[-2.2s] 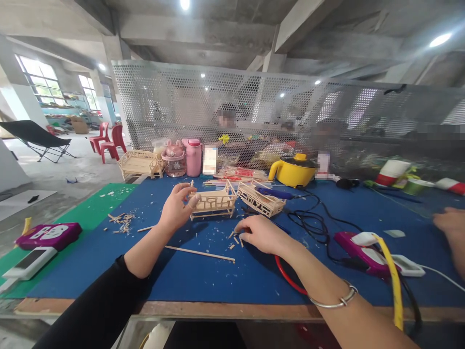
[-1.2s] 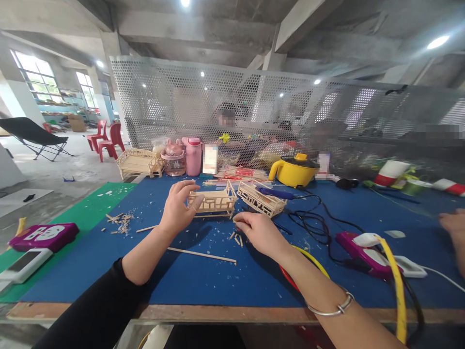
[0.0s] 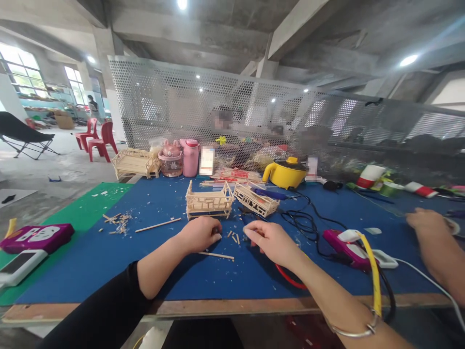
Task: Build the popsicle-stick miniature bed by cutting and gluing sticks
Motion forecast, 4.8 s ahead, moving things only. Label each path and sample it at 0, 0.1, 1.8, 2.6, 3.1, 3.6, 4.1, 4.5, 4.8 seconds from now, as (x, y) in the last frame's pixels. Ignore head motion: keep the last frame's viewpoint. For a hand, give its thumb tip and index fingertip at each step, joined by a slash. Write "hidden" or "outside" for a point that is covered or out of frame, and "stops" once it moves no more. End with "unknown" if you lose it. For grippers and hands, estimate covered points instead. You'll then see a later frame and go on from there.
popsicle-stick miniature bed: (209, 202) (209, 202) hidden (215, 208) (215, 211) (212, 204) (213, 206) (214, 210) (214, 213)
right hand: (246, 230)/(245, 235) (263, 238)/(265, 243) (239, 195)/(237, 193) (222, 187)/(218, 188) (220, 189)/(216, 189) (222, 193)/(215, 185) (223, 195)/(222, 190) (221, 195)/(221, 192) (220, 195)/(219, 195)

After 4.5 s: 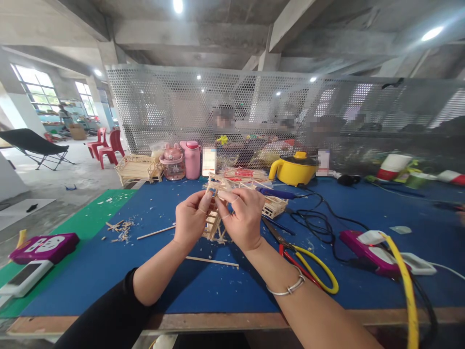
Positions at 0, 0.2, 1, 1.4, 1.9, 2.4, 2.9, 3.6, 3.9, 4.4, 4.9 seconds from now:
left hand: (212, 193)/(214, 193) (214, 194)/(217, 194) (217, 199)/(217, 198) (217, 198)/(219, 196) (215, 194)/(218, 193) (217, 195)/(223, 196) (219, 201)/(222, 192) (217, 199)/(219, 197) (218, 198)/(221, 197) (216, 195)/(218, 198) (213, 194)/(215, 195)
right hand: (219, 199)/(219, 196) (218, 199)/(217, 199) (219, 199)/(219, 199) (227, 202)/(223, 192) (228, 197)/(224, 185) (219, 201)/(218, 195) (225, 198)/(222, 197) (223, 200)/(220, 197) (224, 199)/(219, 196) (238, 199)/(236, 184) (228, 202)/(226, 188)

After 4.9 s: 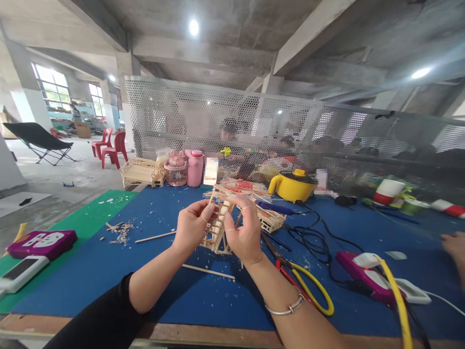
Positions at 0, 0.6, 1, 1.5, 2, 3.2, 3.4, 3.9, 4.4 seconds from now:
popsicle-stick miniature bed: (219, 223) (217, 230) (216, 230) (210, 216) (210, 217) (211, 218) (209, 221) (210, 225) (210, 226)
left hand: (216, 203)/(217, 205) (216, 204)/(217, 204) (216, 203)/(217, 202) (201, 192)/(203, 194) (200, 193)/(203, 196) (202, 193)/(205, 194) (202, 194)/(206, 196) (203, 195)/(209, 197) (205, 196)/(210, 198)
right hand: (230, 213)/(229, 199) (223, 210)/(219, 205) (221, 203)/(216, 201) (256, 245)/(246, 244) (232, 249)/(230, 253) (226, 212)/(221, 207) (215, 199)/(210, 199) (213, 200)/(206, 200) (213, 200)/(206, 198)

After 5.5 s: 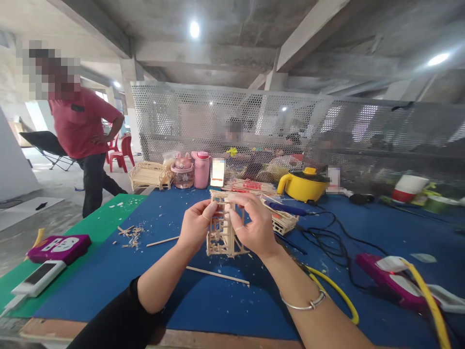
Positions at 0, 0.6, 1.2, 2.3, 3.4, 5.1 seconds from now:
popsicle-stick miniature bed: (223, 226) (225, 230) (226, 231) (220, 223) (240, 227) (245, 235)
left hand: (219, 201)/(221, 203) (216, 200)/(226, 204) (222, 206)/(224, 208) (212, 191)/(213, 196) (267, 248)/(263, 230) (217, 160)/(223, 163)
right hand: (235, 208)/(229, 200) (233, 209)/(229, 207) (235, 210)/(230, 208) (255, 197)/(252, 196) (262, 207)/(254, 202) (231, 153)/(216, 163)

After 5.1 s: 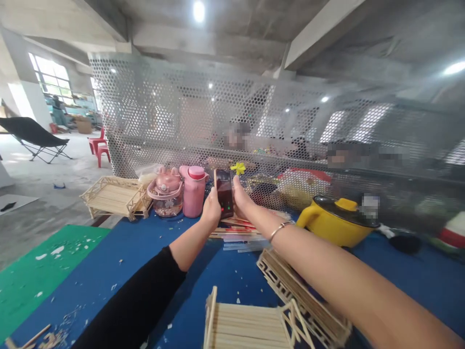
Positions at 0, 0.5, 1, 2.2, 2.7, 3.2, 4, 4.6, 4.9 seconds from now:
popsicle-stick miniature bed: (251, 325) (251, 325) (251, 325) (251, 325) (251, 325) (251, 325) (251, 325) (258, 335) (254, 311)
smartphone: (224, 195) outside hidden outside outside hidden hidden hidden hidden
left hand: (214, 186)/(223, 187) outside unknown

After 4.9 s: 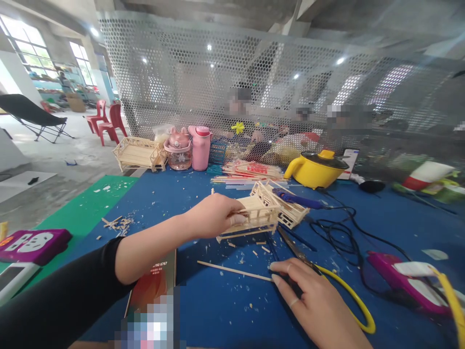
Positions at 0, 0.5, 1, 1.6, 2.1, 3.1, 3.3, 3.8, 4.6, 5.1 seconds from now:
popsicle-stick miniature bed: (248, 216) (244, 204) (234, 206) (235, 206) (234, 211) (229, 214) (229, 214) (230, 216) (235, 216) (234, 217)
left hand: (245, 220)/(243, 224) (236, 206)/(239, 209) (231, 204)/(227, 196) (230, 210)/(233, 203) (225, 187)/(232, 198) (215, 172)/(227, 190) (208, 168)/(213, 181) (214, 174)/(218, 179) (232, 201)/(229, 193) (240, 210)/(235, 192)
right hand: (277, 275)/(270, 270) (269, 270)/(264, 269) (256, 247)/(258, 226) (242, 214)/(241, 209) (243, 214)/(243, 201) (242, 209)/(241, 198) (243, 209)/(242, 198) (242, 210)/(243, 199) (249, 207)/(249, 197) (248, 208)/(248, 197)

